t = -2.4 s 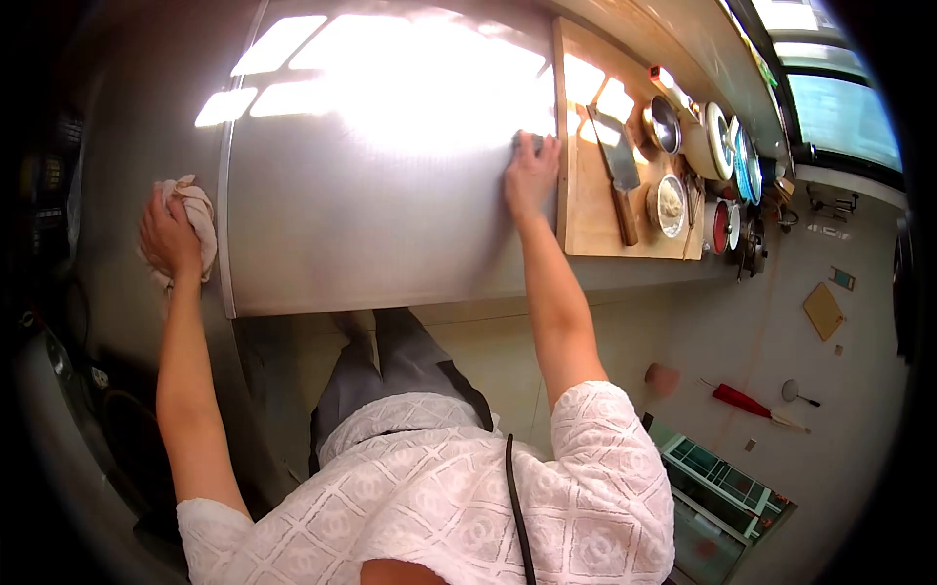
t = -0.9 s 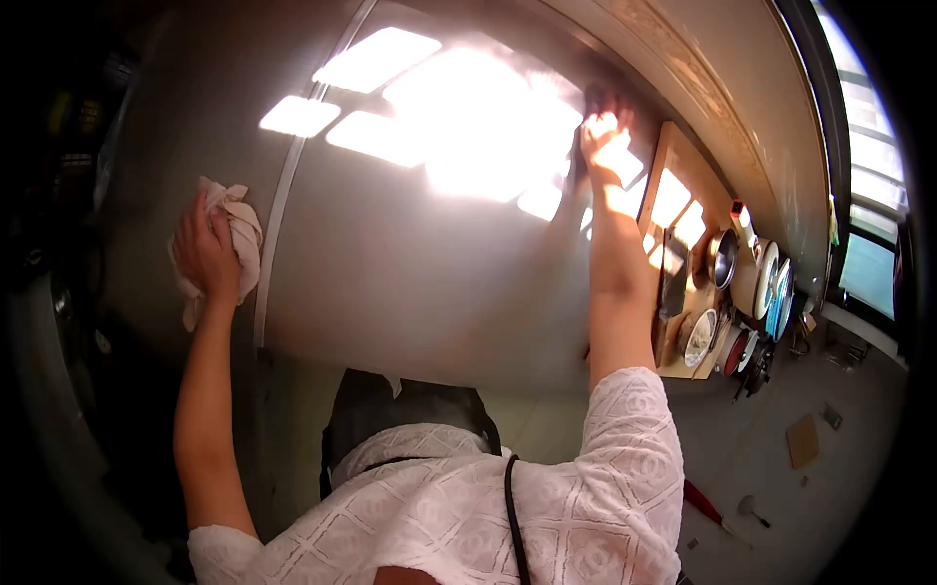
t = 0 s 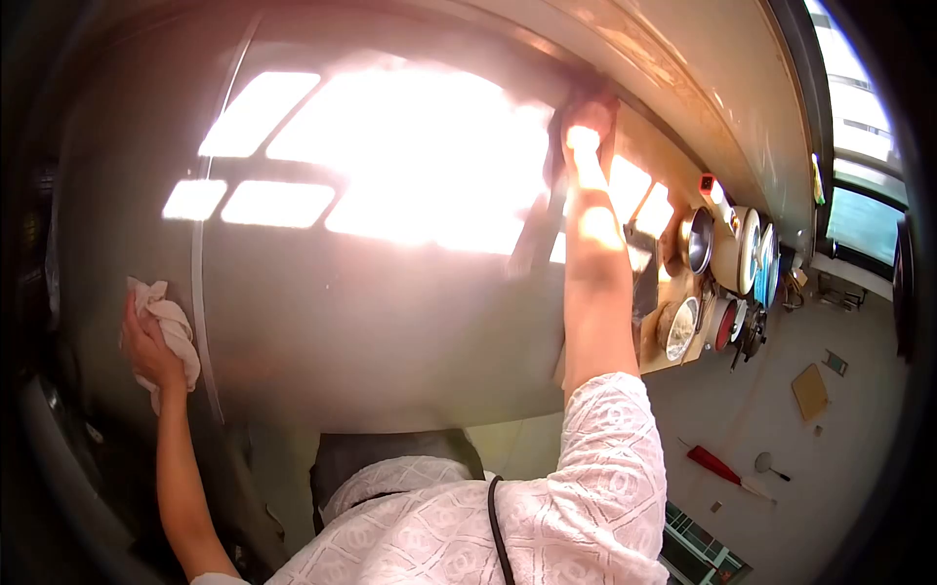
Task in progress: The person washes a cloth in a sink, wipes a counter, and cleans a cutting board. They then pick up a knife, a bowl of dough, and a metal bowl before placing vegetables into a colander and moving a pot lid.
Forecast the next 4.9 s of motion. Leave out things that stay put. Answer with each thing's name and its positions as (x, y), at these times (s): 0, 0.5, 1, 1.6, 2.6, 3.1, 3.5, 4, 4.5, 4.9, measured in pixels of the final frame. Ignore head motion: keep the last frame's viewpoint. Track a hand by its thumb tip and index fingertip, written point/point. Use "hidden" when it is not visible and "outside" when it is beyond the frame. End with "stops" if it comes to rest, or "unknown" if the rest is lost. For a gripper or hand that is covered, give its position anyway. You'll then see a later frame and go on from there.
beige cleaning cloth: (165, 336) (167, 342) (165, 336) (181, 375) (241, 396) (212, 78) (344, 49) (544, 105) (526, 320) (488, 426)
steel wool scrubber: (583, 111) (494, 135) (385, 343) (467, 342) (520, 375) (531, 363) (523, 371) (528, 363) (583, 406) (368, 425)
left hand: (141, 312)/(129, 293) (143, 307)/(130, 290) (146, 299)/(129, 279) (194, 377)/(156, 343) (269, 405)/(239, 379) (246, 61)/(224, 34) (392, 40)/(379, 8) (585, 129)/(586, 113) (527, 360)/(546, 337) (371, 444)/(368, 405)
right hand: (575, 88)/(597, 84) (466, 153)/(468, 126) (385, 362)/(390, 344) (497, 335)/(473, 308) (526, 377)/(544, 360) (537, 371)/(547, 350) (532, 372)/(539, 352) (535, 373)/(543, 352) (595, 418)/(599, 390) (426, 448)/(448, 400)

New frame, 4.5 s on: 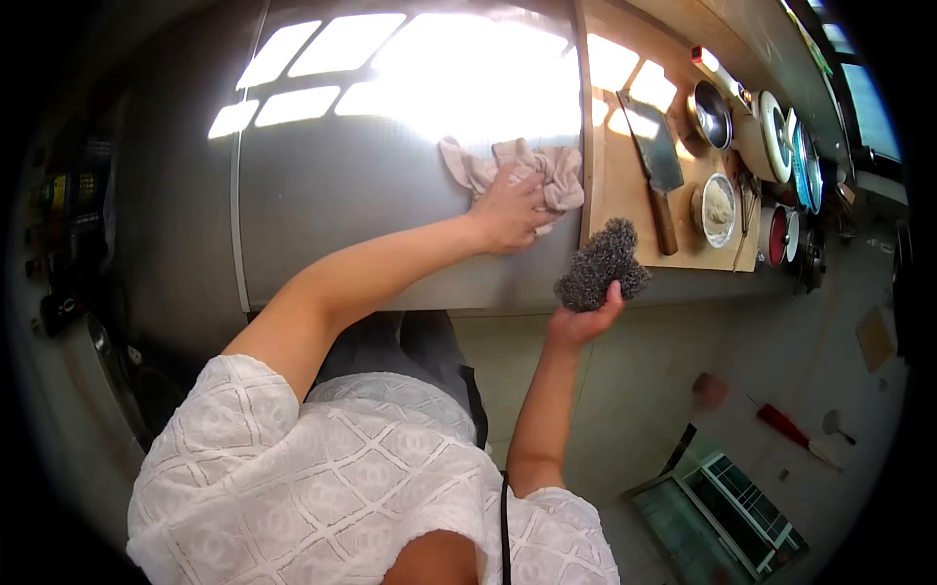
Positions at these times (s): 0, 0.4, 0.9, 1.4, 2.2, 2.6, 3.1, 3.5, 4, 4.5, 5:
beige cleaning cloth: (527, 178) (467, 233) (415, 167) (366, 59) (273, 67) (325, 277) (214, 241) (285, 261) (313, 249) (525, 86) (409, 235)
steel wool scrubber: (603, 268) (359, 255) (221, 294) (219, 294) (209, 296) (202, 348) (241, 464) (213, 439) (214, 415) (212, 406) (301, 299)
left hand: (539, 225)/(557, 204) (356, 267)/(363, 242) (215, 291)/(225, 292) (217, 289)/(231, 293) (213, 296)/(217, 291) (205, 356)/(218, 344) (243, 469)/(234, 441) (218, 447)/(208, 416) (216, 418)/(212, 394) (217, 407)/(214, 385) (301, 313)/(318, 295)
right hand: (617, 279)/(620, 252) (407, 267)/(428, 212) (407, 171)/(417, 128) (349, 78)/(346, 43) (273, 81)/(251, 65) (352, 295)/(319, 276) (216, 259)/(201, 224) (307, 275)/(275, 258) (307, 279)/(292, 244) (488, 101)/(496, 82) (381, 260)/(383, 221)

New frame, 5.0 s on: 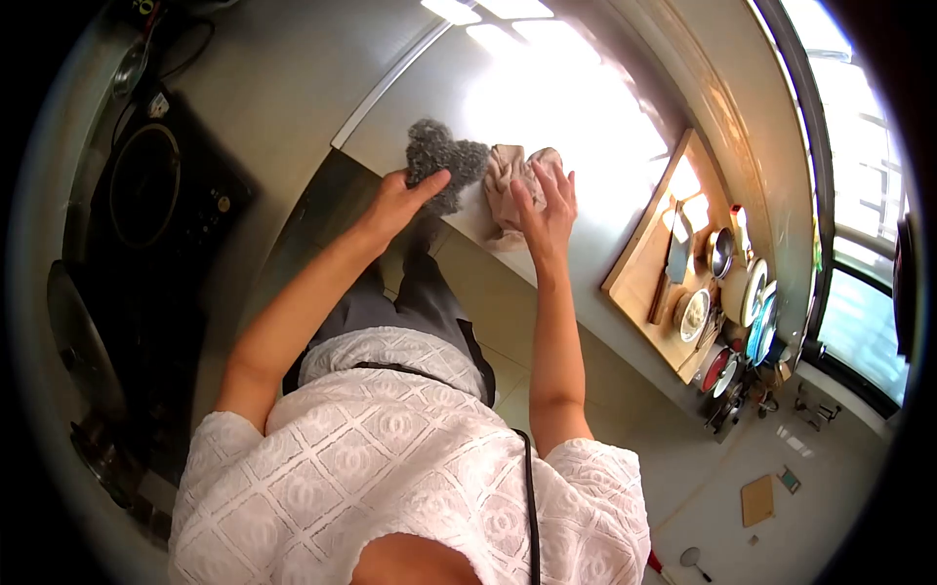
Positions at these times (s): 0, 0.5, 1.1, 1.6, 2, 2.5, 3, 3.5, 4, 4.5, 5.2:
beige cleaning cloth: (517, 187) (517, 187) (517, 187) (517, 187) (517, 187) (517, 187) (517, 187) (517, 187) (517, 187) (517, 187) (630, 65)
steel wool scrubber: (444, 162) (620, 133) (603, 116) (597, 114) (598, 112) (606, 116) (608, 119) (608, 119) (598, 112) (523, 138) (385, 154)
left hand: (445, 170)/(448, 173) (426, 143)/(417, 121) (391, 123)/(390, 102) stops
right hand: (515, 186)/(531, 164) (610, 128)/(618, 116) (596, 115)/(594, 104) (593, 116)/(591, 95) (597, 119)/(591, 97) (599, 122)/(597, 106) (605, 121)/(601, 108) (603, 122)/(597, 105) (595, 124)/(584, 95) (558, 129)/(547, 117) (624, 57)/(644, 67)

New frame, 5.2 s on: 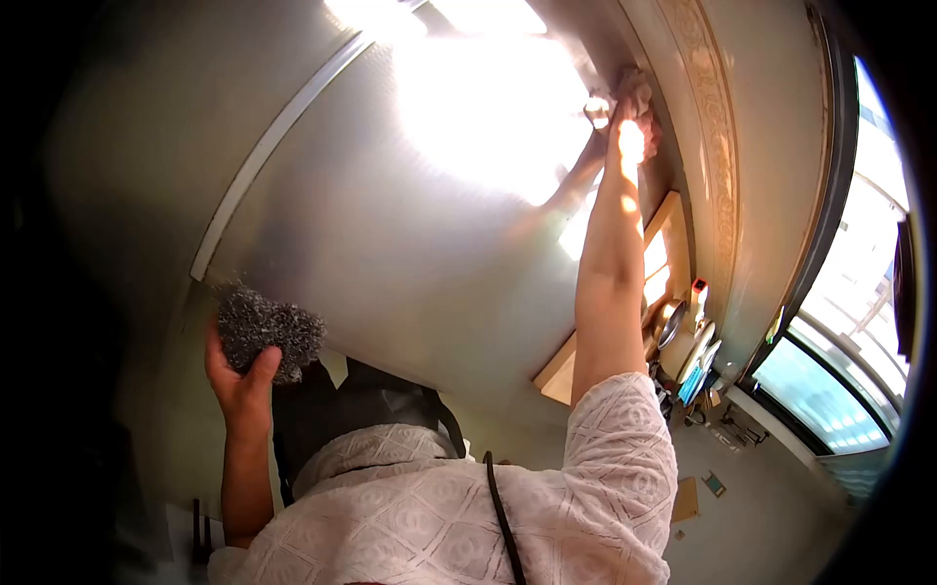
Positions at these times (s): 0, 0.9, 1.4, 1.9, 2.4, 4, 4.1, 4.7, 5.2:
beige cleaning cloth: (625, 105) (469, 163) (628, 198) outside (329, 335) (529, 57) (610, 208) (542, 372) (586, 432)
steel wool scrubber: (269, 331) (219, 362) (215, 336) (178, 399) (190, 482) (187, 437) (188, 435) (343, 529) (536, 480)
left hand: (274, 345)/(240, 296) (229, 384)/(190, 323) (218, 363)/(176, 302) (182, 412)/(146, 371) (199, 498)/(151, 455) (192, 448)/(149, 398) (188, 457)/(144, 403) (352, 541)/(329, 512) (548, 481)/(551, 457)
right hand: (622, 98)/(642, 110) (443, 190)/(476, 144) (629, 184)/(637, 188) outside (405, 380)/(379, 357) (528, 67)/(548, 47) (579, 182)/(598, 175) (453, 305)/(482, 284) (560, 426)/(579, 419)

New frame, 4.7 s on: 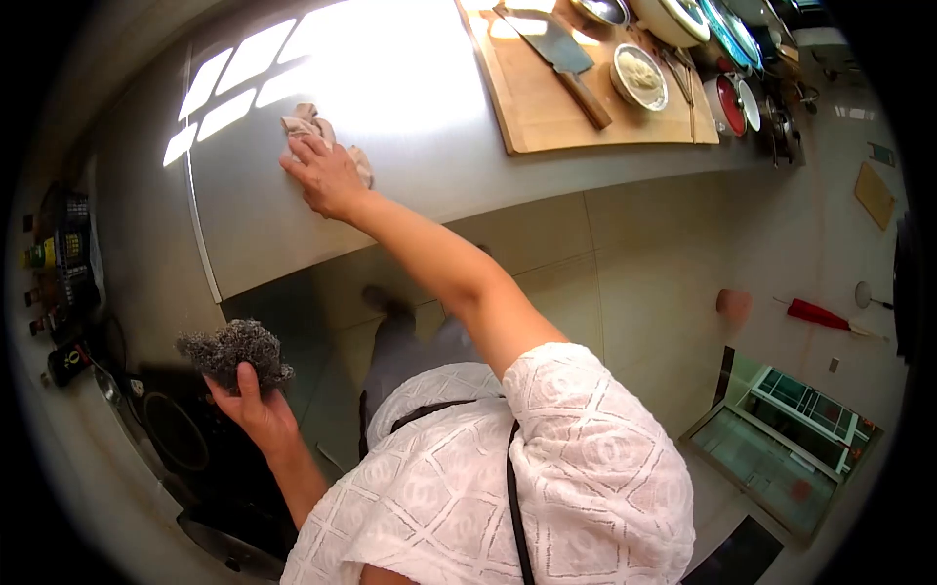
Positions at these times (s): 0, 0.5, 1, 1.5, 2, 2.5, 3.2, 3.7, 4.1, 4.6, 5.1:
beige cleaning cloth: (322, 143) (656, 158) (683, 129) (599, 33) (764, 90) (764, 90) (570, 36) (546, 3) outside outside outside
steel wool scrubber: (237, 354) (442, 219) (440, 131) (431, 100) (708, 137) hidden hidden hidden hidden hidden hidden
cleaver with wooden handle: (553, 47) (553, 47) (553, 47) (553, 47) (553, 47) (553, 47) (550, 39) (577, 19) (622, 52) (645, 37) (627, 47)
left hand: (240, 360)/(213, 334) (449, 207)/(413, 180) (441, 121)/(422, 111) (440, 94)/(408, 81) (714, 140)/(697, 106) (724, 140)/(714, 123) (533, 96)/(517, 51) (524, 76)/(513, 33) outside (556, 21)/(558, 13) (524, 54)/(510, 14)
right hand: (322, 179)/(300, 153) (642, 184)/(648, 158) (615, 152)/(614, 115) (490, 77)/(486, 38) (715, 151)/(704, 136) (818, 111)/(813, 114) (595, 107)/(598, 84) (623, 96)/(613, 58) (659, 135)/(652, 97) (674, 126)/(668, 87) (672, 135)/(662, 94)

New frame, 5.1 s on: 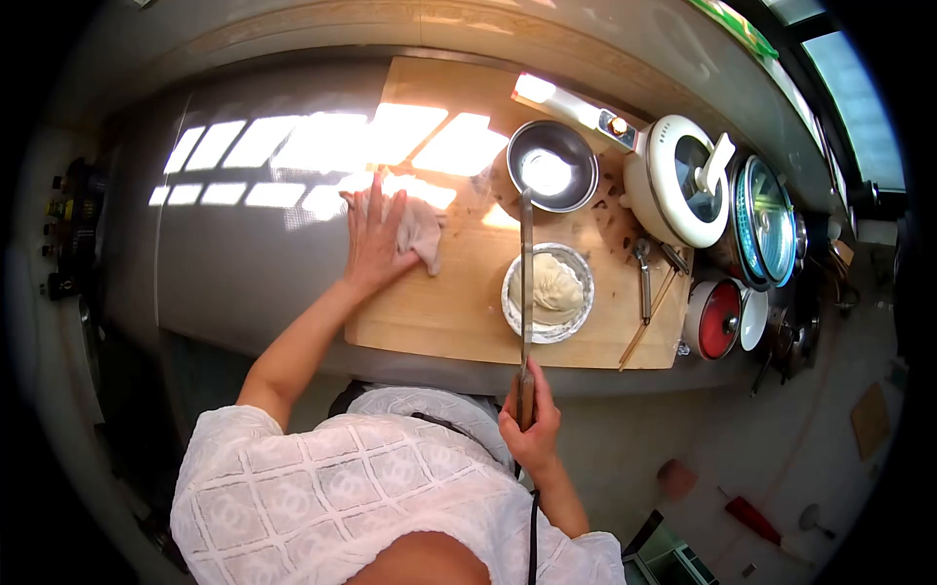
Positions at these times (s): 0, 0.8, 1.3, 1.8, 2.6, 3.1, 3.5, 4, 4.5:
beige cleaning cloth: (403, 222) (462, 221) (457, 174) (452, 225) (445, 148) (440, 324) (337, 339) (376, 346) (578, 430)
cleaver with wooden handle: (527, 278) (593, 318) (589, 291) (580, 301) (586, 284) (546, 283) (417, 198) (431, 173) (446, 174)
left hand: (417, 243)/(410, 193) (462, 246)/(485, 221) (465, 195)/(469, 177) (486, 247)/(504, 223) (466, 141)/(469, 111) (473, 346)/(490, 329) (372, 342)/(385, 323) (369, 340)/(387, 317) (514, 375)/(519, 327)
right hand: (505, 410)/(529, 358) (531, 431)/(564, 388) (529, 417)/(563, 373) (517, 429)/(555, 385) (514, 417)/(555, 376) (496, 419)/(533, 377) (423, 278)/(439, 233) (414, 247)/(424, 222) (569, 395)/(544, 366)

